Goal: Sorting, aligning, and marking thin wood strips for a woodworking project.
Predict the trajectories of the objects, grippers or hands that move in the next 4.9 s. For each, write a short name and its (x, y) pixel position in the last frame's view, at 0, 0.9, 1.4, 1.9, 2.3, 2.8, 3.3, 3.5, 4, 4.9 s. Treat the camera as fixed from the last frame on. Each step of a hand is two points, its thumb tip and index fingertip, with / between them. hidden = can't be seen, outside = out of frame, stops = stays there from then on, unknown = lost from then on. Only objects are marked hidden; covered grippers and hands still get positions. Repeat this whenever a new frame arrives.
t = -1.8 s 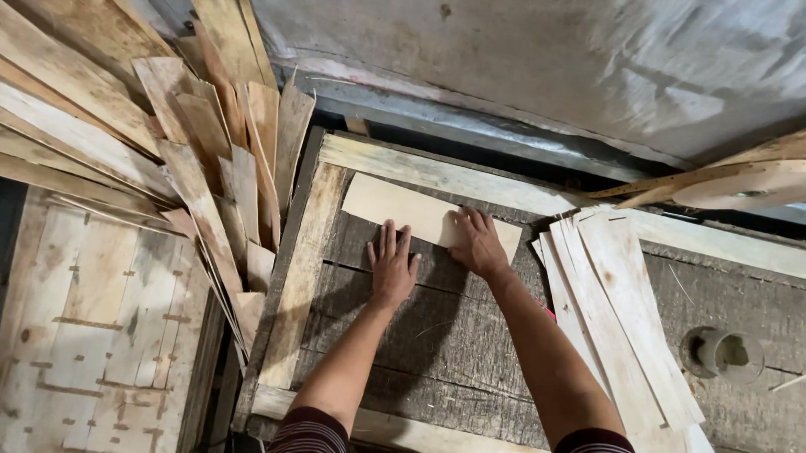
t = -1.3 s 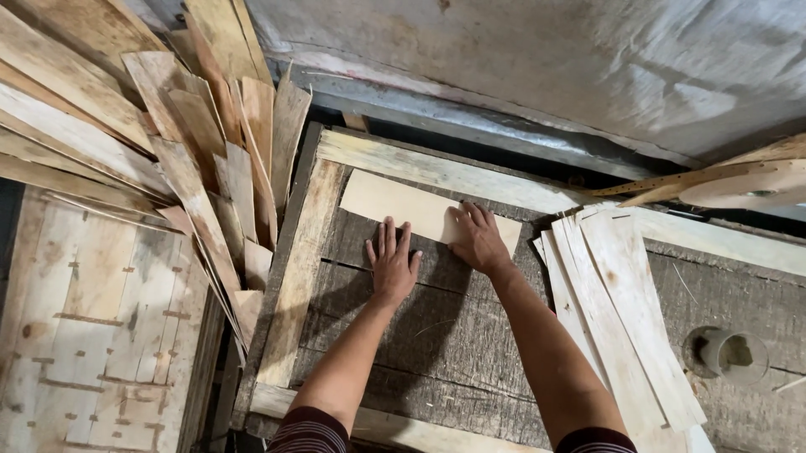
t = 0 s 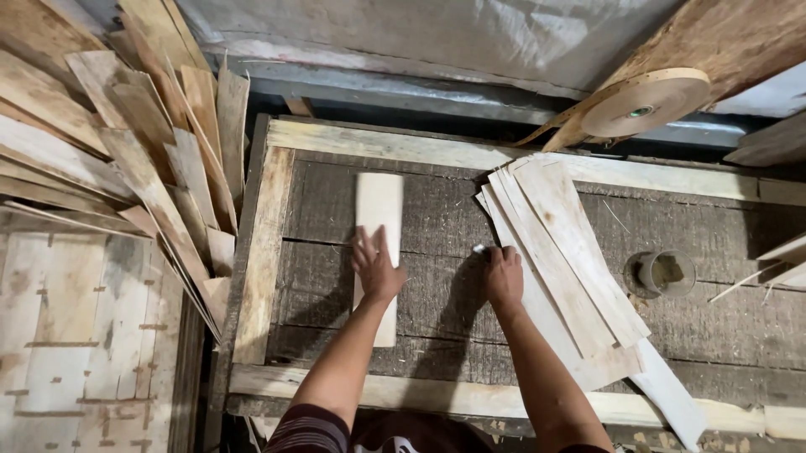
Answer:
short cream veneer strip: (377, 258) (382, 252) (380, 254) (379, 253) (379, 255) (380, 253) (379, 253) (380, 250) (387, 258) (395, 237)
red utility knife: (489, 255) (489, 265) (476, 250) (472, 250) (479, 290) (474, 244) (478, 259) (481, 298) (486, 308) (480, 301)
left hand: (404, 264)/(377, 225) (414, 265)/(437, 240) (431, 276)/(452, 247) (434, 277)/(454, 246) (435, 270)/(455, 246) (434, 273)/(454, 245) (435, 269)/(454, 245) (433, 265)/(455, 244) (422, 271)/(402, 229) (376, 237)/(373, 236)
right hand: (492, 261)/(493, 244) (479, 269)/(490, 258) (474, 249)/(477, 233) (473, 256)/(475, 233) (479, 294)/(478, 276) (473, 247)/(477, 229) (481, 259)/(477, 238) (482, 306)/(482, 285) (484, 320)/(494, 304) (410, 280)/(428, 241)

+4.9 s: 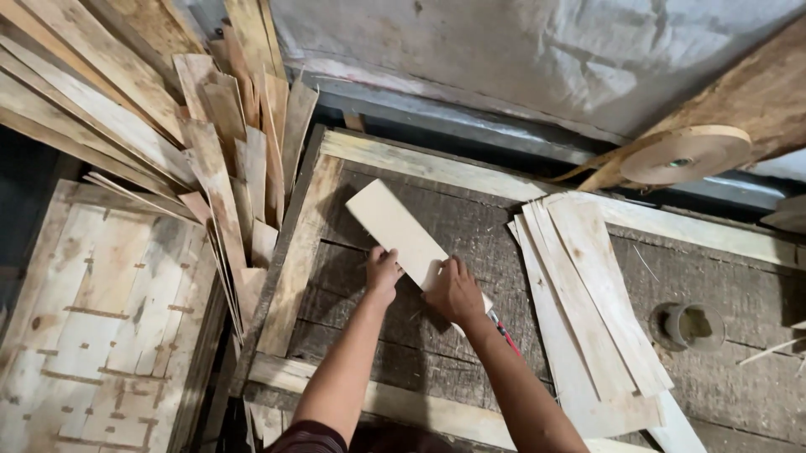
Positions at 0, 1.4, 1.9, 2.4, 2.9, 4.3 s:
short cream veneer strip: (416, 252) (404, 188) stops
left hand: (396, 249)/(393, 248) (403, 220)/(388, 191) stops
right hand: (423, 295)/(447, 261) (426, 223)/(429, 182) (423, 223)/(425, 181) (440, 227)/(463, 201) (445, 228)/(464, 202) (460, 241)/(466, 222)

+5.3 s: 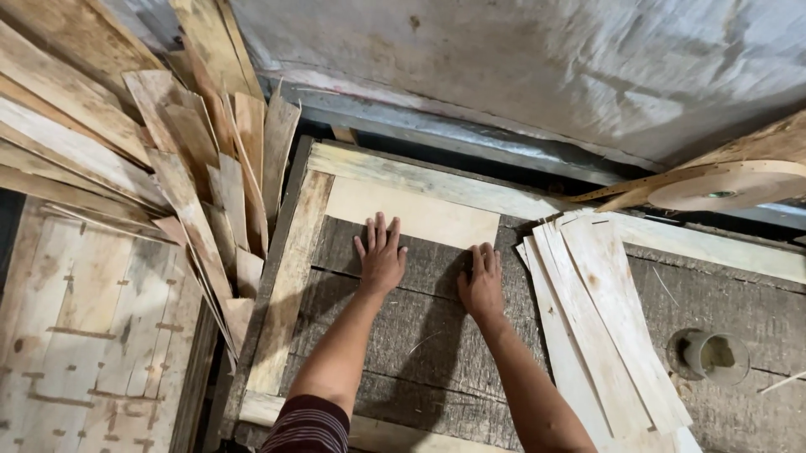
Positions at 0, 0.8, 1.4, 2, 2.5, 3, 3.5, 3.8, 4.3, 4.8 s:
red utility knife: (508, 372) (508, 372) (508, 372) (508, 372) (508, 372) (513, 368) (508, 378) (507, 374) (512, 375) (477, 320)
long pale veneer strip: (589, 327) (589, 327) (589, 327) (573, 336) (530, 324) (509, 340) (498, 347) (496, 344) (469, 314) (471, 309)
left hand: (404, 247)/(396, 217) (415, 266)/(399, 236) (464, 348)/(461, 321) (499, 360)/(489, 343) (471, 350)/(475, 338) (468, 354)/(464, 323) (470, 376)/(473, 324) (466, 378)/(473, 325) (440, 338)/(442, 298) (425, 336)/(436, 305)
right hand: (462, 274)/(477, 245) (475, 296)/(492, 263) (582, 361)/(604, 348) (619, 371)/(617, 362) (532, 378)/(525, 373) (515, 379)/(508, 382) (509, 394)/(519, 379) (508, 392)/(518, 374) (513, 391)/(522, 387) (475, 333)/(494, 309)

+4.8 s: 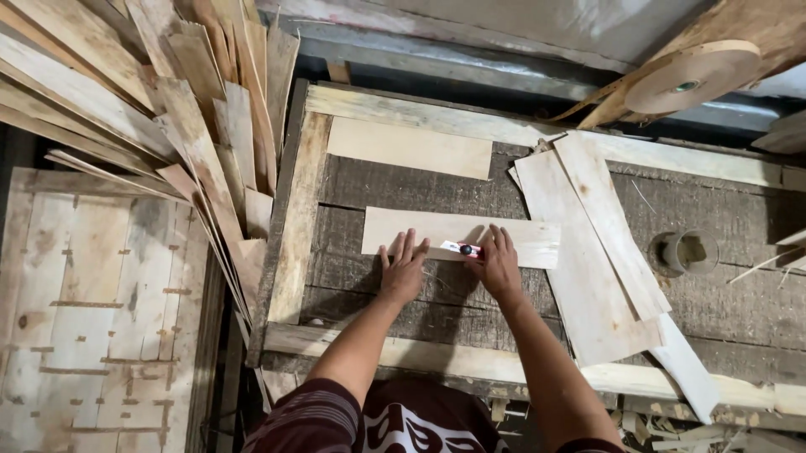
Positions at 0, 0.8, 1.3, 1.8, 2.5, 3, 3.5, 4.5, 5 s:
red utility knife: (467, 250) (447, 217) (423, 198) stops
long pale veneer strip: (461, 238) (444, 215) (420, 198) stops
left hand: (419, 269)/(428, 238) (410, 239)/(405, 210) (395, 215)/(384, 185) stops
right hand: (466, 261)/(483, 237) (451, 242)/(464, 202) (427, 225)/(441, 185) (421, 227)/(436, 182) stops

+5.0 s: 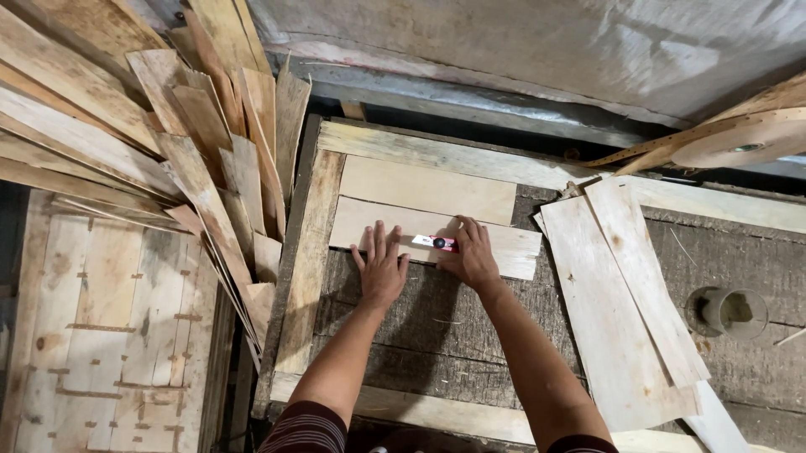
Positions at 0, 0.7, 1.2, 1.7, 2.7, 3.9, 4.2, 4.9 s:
red utility knife: (438, 243) (485, 256) (485, 258) (512, 273) (481, 268) (478, 263) (477, 261) (477, 256)
right hand: (439, 270)/(455, 227) (483, 264)/(496, 250) (484, 260)/(499, 248) (518, 265)/(521, 254) (493, 272)/(496, 248) (491, 275)/(490, 245) (492, 275)/(491, 244) (492, 262)/(489, 246)

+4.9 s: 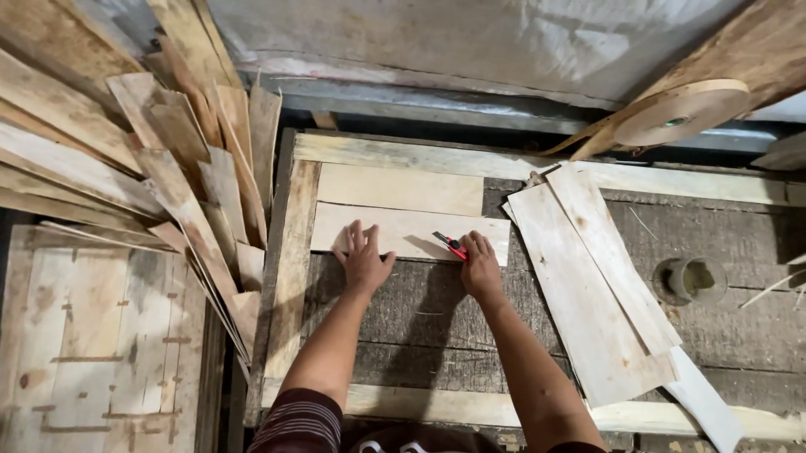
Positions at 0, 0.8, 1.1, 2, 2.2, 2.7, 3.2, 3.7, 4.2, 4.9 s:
red utility knife: (453, 247) (453, 278) (480, 296) (572, 319) (607, 316) (634, 305) (657, 304) (613, 288) (543, 282) (462, 263)
narrow veneer strip with a knot: (613, 258) (613, 258) (613, 258) (613, 258) (610, 263) (611, 251) (635, 258) stops
wide pale veneer sheet: (583, 291) (583, 291) (583, 291) (583, 291) (583, 291) (585, 292) (588, 290) (543, 292) (481, 320) (427, 321)
left hand: (394, 255)/(373, 225) (394, 252)/(378, 229) (411, 282)/(400, 261) (485, 314)/(478, 301) (509, 311)/(502, 300) (538, 297)/(522, 284) (544, 305)/(544, 299) (491, 307)/(489, 325) (470, 328)/(457, 335) (421, 311)/(415, 296)
right hand: (468, 250)/(463, 236) (468, 288)/(464, 271) (484, 311)/(485, 300) (566, 332)/(577, 332) (601, 328)/(618, 319) (628, 314)/(641, 315) (647, 317)/(652, 317) (595, 295)/(609, 303) (527, 289)/(544, 294) (456, 275)/(472, 269)

